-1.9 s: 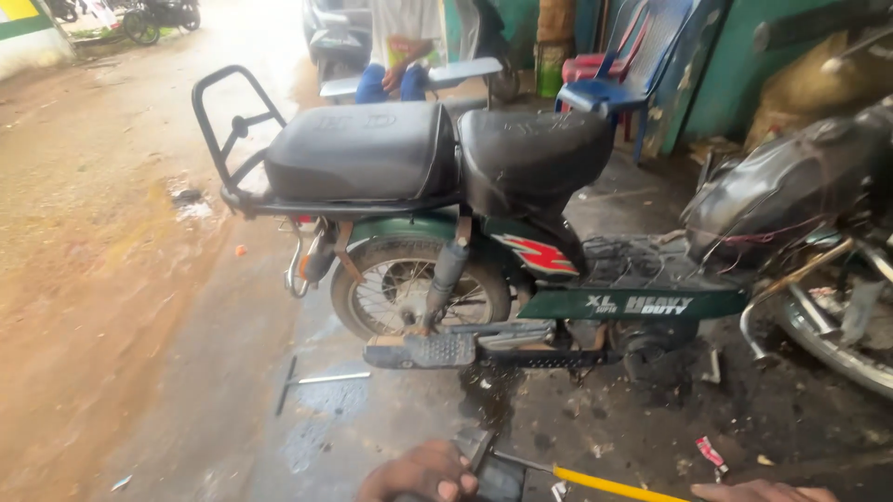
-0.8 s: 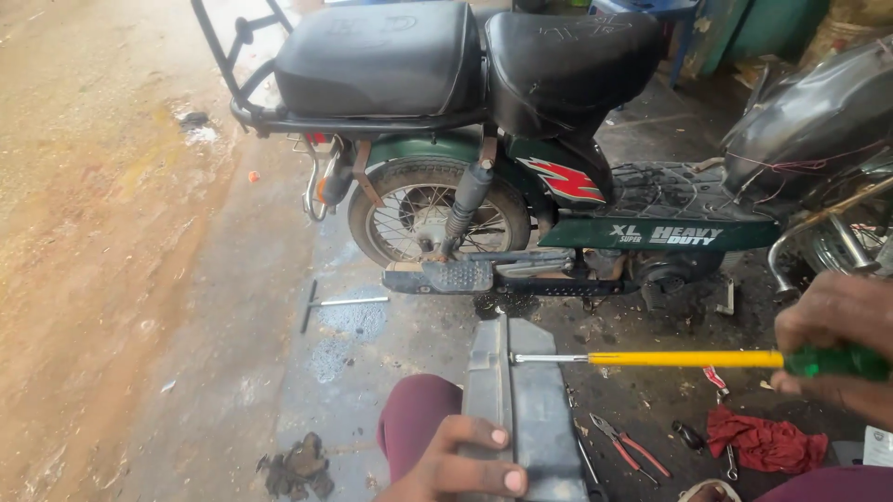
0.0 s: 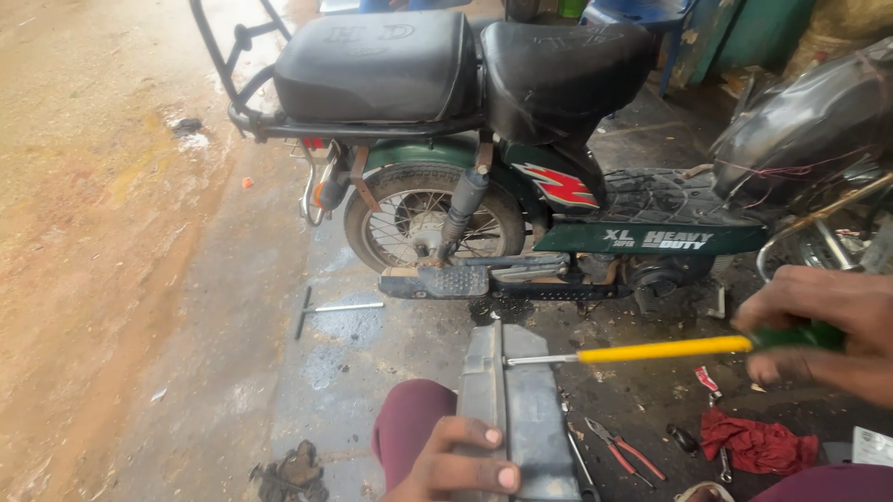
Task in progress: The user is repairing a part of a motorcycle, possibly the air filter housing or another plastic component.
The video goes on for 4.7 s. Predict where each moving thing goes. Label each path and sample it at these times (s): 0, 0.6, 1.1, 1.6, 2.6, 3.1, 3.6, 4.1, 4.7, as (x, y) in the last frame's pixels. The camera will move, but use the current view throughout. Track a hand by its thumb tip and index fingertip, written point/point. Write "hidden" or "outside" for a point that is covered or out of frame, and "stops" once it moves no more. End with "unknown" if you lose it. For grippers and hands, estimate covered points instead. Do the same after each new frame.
grey plastic air filter housing: (516, 416) (517, 411) (521, 405) (514, 398) (507, 408) (558, 379) (644, 382) (540, 411) (525, 429)
yellow screwdriver with green handle: (677, 349) (672, 363) (665, 356) (650, 346) (634, 360) (678, 355) (706, 352) (648, 387) (647, 389)
left hand: outside (510, 459)/(501, 471) (510, 453)/(501, 463) (506, 449)/(501, 449) (511, 450)/(505, 444) (581, 446)/(594, 441) (568, 442)/(555, 347) (527, 379)/(507, 309) (499, 383)/(503, 329)
right hand: (763, 379)/(749, 336) (739, 344)/(737, 347) (742, 355)/(736, 338) (729, 360)/(704, 325) (707, 372)/(691, 344) unknown

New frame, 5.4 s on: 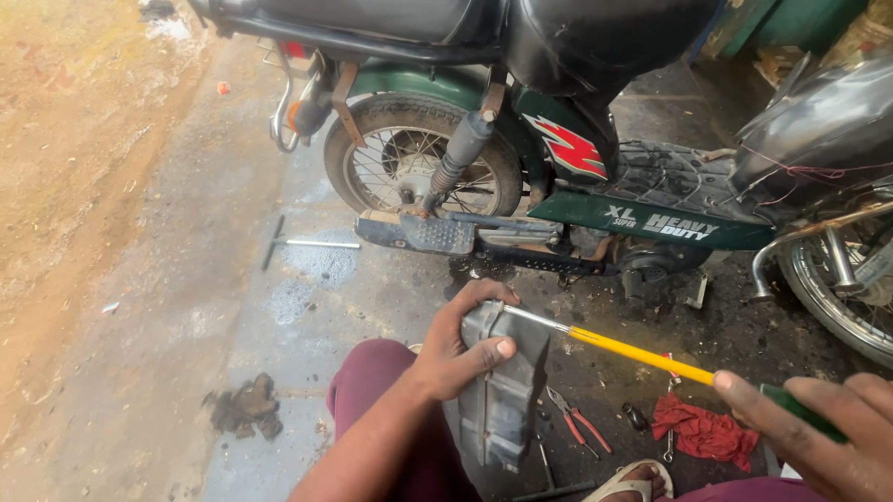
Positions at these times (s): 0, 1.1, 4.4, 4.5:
grey plastic air filter housing: (501, 388) (491, 407) (485, 376) (454, 350)
yellow screwdriver with green handle: (667, 364) (661, 352) hidden (594, 350)
left hand: (510, 351)/(511, 304) (502, 352)/(503, 313) (483, 291)/(485, 268) (407, 284)/(425, 252)
right hand: (758, 433)/(722, 389) (791, 394)/(734, 382) unknown

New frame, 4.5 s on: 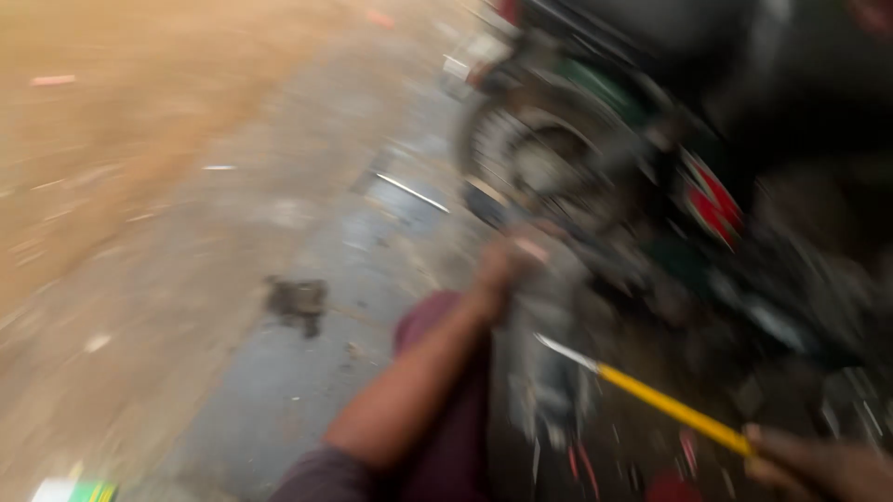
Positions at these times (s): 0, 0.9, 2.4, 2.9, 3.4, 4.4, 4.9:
grey plastic air filter housing: (548, 342) (538, 351) (533, 349) (531, 339) (533, 343) (526, 339) (507, 334)
yellow screwdriver with green handle: (673, 407) (668, 404) (669, 446) (648, 431) (657, 437) (637, 425) (635, 460)
left hand: (535, 261)/(558, 240) (479, 251)/(539, 234) (521, 245)/(541, 246) (523, 241)/(541, 246) (520, 241)/(541, 246) (519, 252)/(525, 243) (480, 240)/(505, 234)
right hand: (763, 481)/(760, 445) outside/(759, 475) outside/(744, 473) (736, 495)/(709, 443) (747, 491)/(720, 442) (739, 479)/(680, 436) outside/(724, 479)

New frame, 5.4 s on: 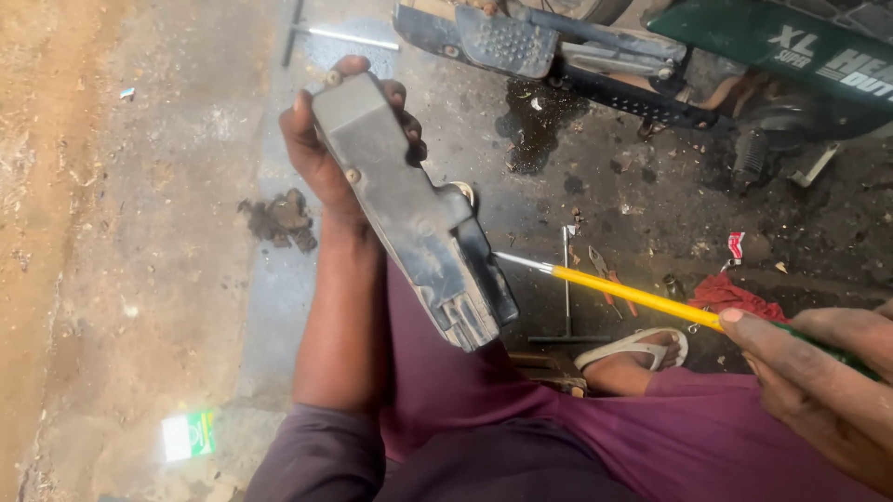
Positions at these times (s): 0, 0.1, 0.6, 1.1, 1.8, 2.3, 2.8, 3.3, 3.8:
grey plastic air filter housing: (410, 212) (413, 214) (418, 202) (442, 200) (444, 202) (439, 159) (437, 171) (435, 176) (453, 193)
yellow screwdriver with green handle: (663, 304) (662, 304) (646, 281) (610, 233) (608, 213) (636, 194) (680, 265) (660, 273) (647, 281)
left hand: (297, 102)/(364, 78) (300, 105)/(366, 79) (298, 92)/(362, 59) (324, 71)/(374, 32) (347, 78)/(383, 30) (334, 41)/(381, 7) (329, 68)/(382, 54) (328, 73)/(381, 54) (357, 78)/(398, 54)
right hand: (757, 358)/(729, 316) (751, 358)/(722, 311) (741, 355)/(705, 296) (702, 295)/(664, 240) (688, 231)/(660, 205) (709, 211)/(700, 185) (801, 298)/(762, 254) (776, 310)/(725, 265) (789, 292)/(683, 281)

